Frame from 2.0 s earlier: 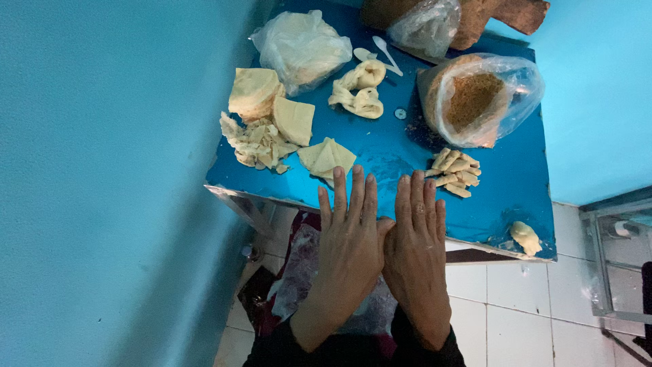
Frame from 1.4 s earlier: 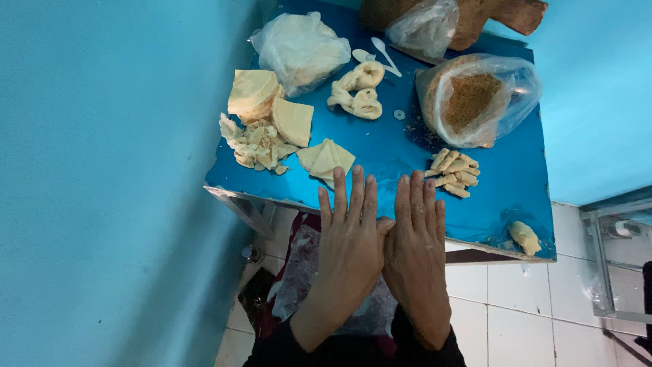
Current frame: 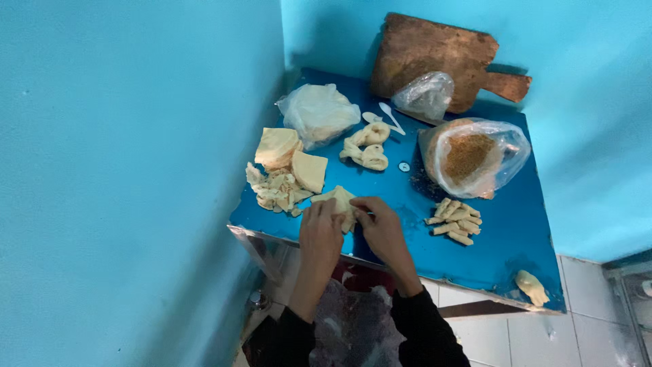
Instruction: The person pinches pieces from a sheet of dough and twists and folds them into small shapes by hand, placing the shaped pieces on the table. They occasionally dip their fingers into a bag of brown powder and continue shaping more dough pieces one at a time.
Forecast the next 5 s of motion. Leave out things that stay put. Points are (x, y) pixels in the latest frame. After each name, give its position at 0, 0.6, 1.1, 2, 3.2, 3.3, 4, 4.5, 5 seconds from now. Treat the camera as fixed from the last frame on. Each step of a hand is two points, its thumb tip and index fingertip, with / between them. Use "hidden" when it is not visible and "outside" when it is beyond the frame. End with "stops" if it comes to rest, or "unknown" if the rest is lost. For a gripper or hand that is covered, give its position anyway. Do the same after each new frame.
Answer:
thin triangular dough wrapper: (341, 204) (353, 207) (395, 228) (390, 233) (412, 234) (411, 235) (391, 248) stops
left hand: (340, 216)/(333, 204) (351, 209)/(356, 208) (378, 223)/(379, 210) (373, 251)/(376, 238) (408, 233)/(405, 225) (405, 231)/(397, 223) (363, 263)/(365, 260) (359, 275)/(363, 264) (372, 274)/(378, 265)
right hand: (358, 211)/(355, 202) (366, 223)/(371, 210) (406, 225)/(403, 222) (396, 262)/(392, 241) (411, 251)/(416, 235) (413, 247)/(414, 237) (514, 324)/(501, 297) (543, 353)/(522, 318) (425, 263)/(394, 240)

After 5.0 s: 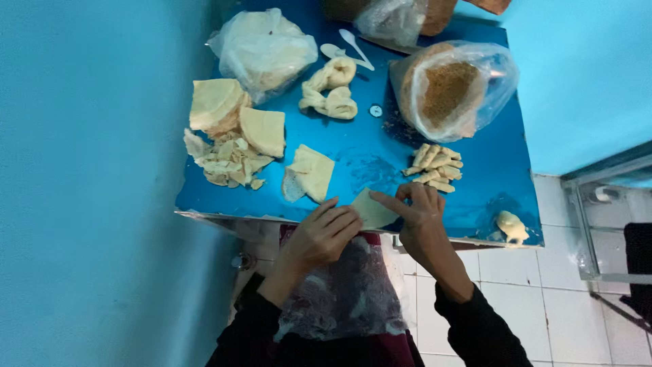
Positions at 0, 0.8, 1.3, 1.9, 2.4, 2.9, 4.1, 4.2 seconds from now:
thin triangular dough wrapper: (373, 210) (373, 210) (373, 210) (373, 210) (373, 210) (374, 209) (372, 199) (372, 197)
left hand: (353, 231)/(359, 222) (354, 232)/(359, 222) (357, 234)/(360, 224) (353, 216)/(341, 209) (352, 213)/(343, 213) (357, 215)/(357, 207) (366, 218)/(366, 211) (366, 213)/(366, 209)
right hand: (406, 213)/(374, 194) (441, 183)/(424, 167) (424, 93)/(443, 66) (389, 176)/(401, 157) (392, 214)/(388, 196) (400, 212)/(400, 181) (384, 214)/(382, 188) (382, 208)/(381, 184)

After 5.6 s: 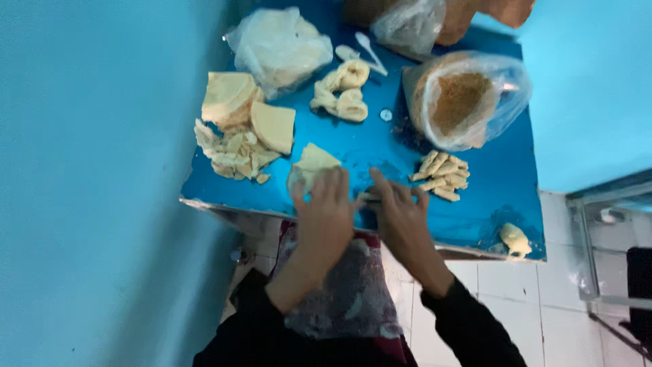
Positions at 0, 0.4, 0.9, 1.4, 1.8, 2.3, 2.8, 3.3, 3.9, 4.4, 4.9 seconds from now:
thin triangular dough wrapper: (367, 196) (431, 165) hidden hidden hidden hidden hidden hidden hidden hidden hidden
thin dough wrapper with holes: (301, 177) (305, 177) (318, 176) (375, 206) (382, 208) (375, 212) (381, 202) (367, 210) stops
left hand: (360, 201)/(343, 169) (313, 186)/(309, 184) (306, 166)/(308, 163) (369, 194)/(370, 186) (370, 193)/(375, 188) (367, 204)/(381, 200) (376, 205)/(361, 181) (351, 236)/(351, 218) (338, 234)/(355, 222) (352, 234)/(365, 224) (346, 226)/(356, 216)
right hand: (381, 207)/(380, 175) (433, 177)/(431, 155) (334, 194)/(353, 146) (394, 196)/(403, 169) (399, 206)/(410, 177) (405, 203)/(426, 163) (404, 206)/(421, 173) (536, 287)/(512, 252) (472, 259)/(447, 233) (398, 196)/(382, 177) (408, 172)/(389, 160)

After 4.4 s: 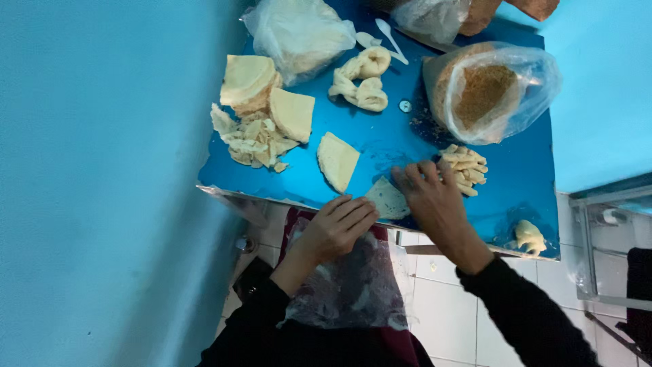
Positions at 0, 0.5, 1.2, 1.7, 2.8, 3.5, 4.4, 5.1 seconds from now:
torn strip of dough: hidden hidden hidden (300, 135) (325, 121) (381, 133) (340, 157) (316, 162)
left hand: (362, 223)/(376, 213) (358, 215)/(368, 205) (273, 148)/(272, 141) (303, 150)/(290, 128) (303, 129)/(304, 123) (272, 142)/(279, 103) (328, 154)/(334, 156) (315, 160)/(323, 161)
right hand: (410, 187)/(396, 166) (423, 162)/(405, 149) (311, 134)/(303, 103) (309, 128)/(295, 88) (337, 111)/(341, 68) (394, 125)/(402, 96) (367, 136)/(383, 106) (302, 121)/(297, 76)

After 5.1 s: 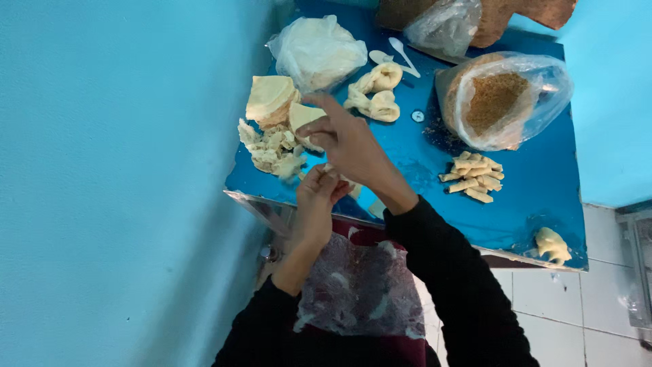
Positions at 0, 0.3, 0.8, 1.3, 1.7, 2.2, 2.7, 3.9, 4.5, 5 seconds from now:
thin dough wrapper with holes: (377, 209) (377, 209) (377, 209) (377, 209) (377, 209) (377, 209) (377, 209) (377, 209) (401, 205) (395, 203)
torn strip of dough: (332, 171) (362, 176) (393, 210) (397, 213) stops
left hand: (332, 169)/(339, 170) (352, 175)/(358, 171) (385, 207)/(376, 196) (384, 232)/(382, 218) (380, 219)/(380, 213) (370, 215)/(370, 208) (377, 217)/(376, 212) (381, 211)/(375, 208) (381, 218)/(386, 206) (382, 223)/(388, 213)
right hand: (318, 133)/(313, 92) (383, 179)/(392, 135) (410, 213)/(417, 170) (428, 206)/(433, 168) (466, 110)/(481, 95) (463, 111)/(485, 75) (468, 111)/(486, 72) (418, 218)/(412, 192) (429, 215)/(430, 185) (425, 229)/(408, 191)

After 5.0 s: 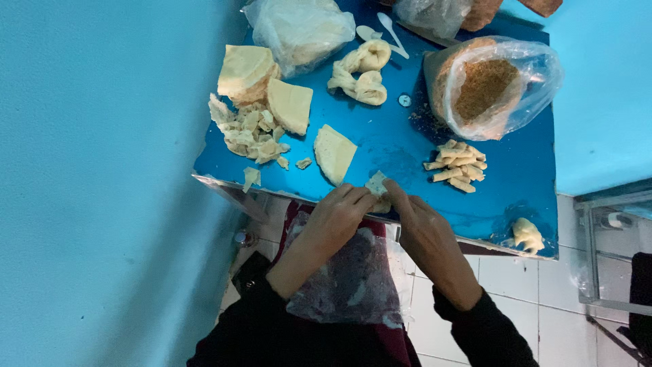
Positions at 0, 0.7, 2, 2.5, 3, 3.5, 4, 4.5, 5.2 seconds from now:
thin dough wrapper with holes: (378, 192) (379, 193) (379, 190) (377, 184) (378, 183) (379, 181) (379, 170) (467, 157) hidden
left hand: (363, 211)/(370, 201) (365, 210)/(371, 200) (371, 193)/(373, 191) (366, 201)/(369, 194) (363, 201)/(367, 191) (377, 214)/(366, 184) (376, 194)/(368, 152) (322, 182)/(317, 156) (322, 180)/(327, 152)
right hand: (406, 218)/(391, 180) (388, 224)/(388, 182) (383, 198)/(382, 166) (386, 199)/(386, 174) (391, 197)/(387, 169) (403, 206)/(390, 179) (399, 193)/(390, 155) (480, 169)/(487, 142) (352, 156)/(359, 126)

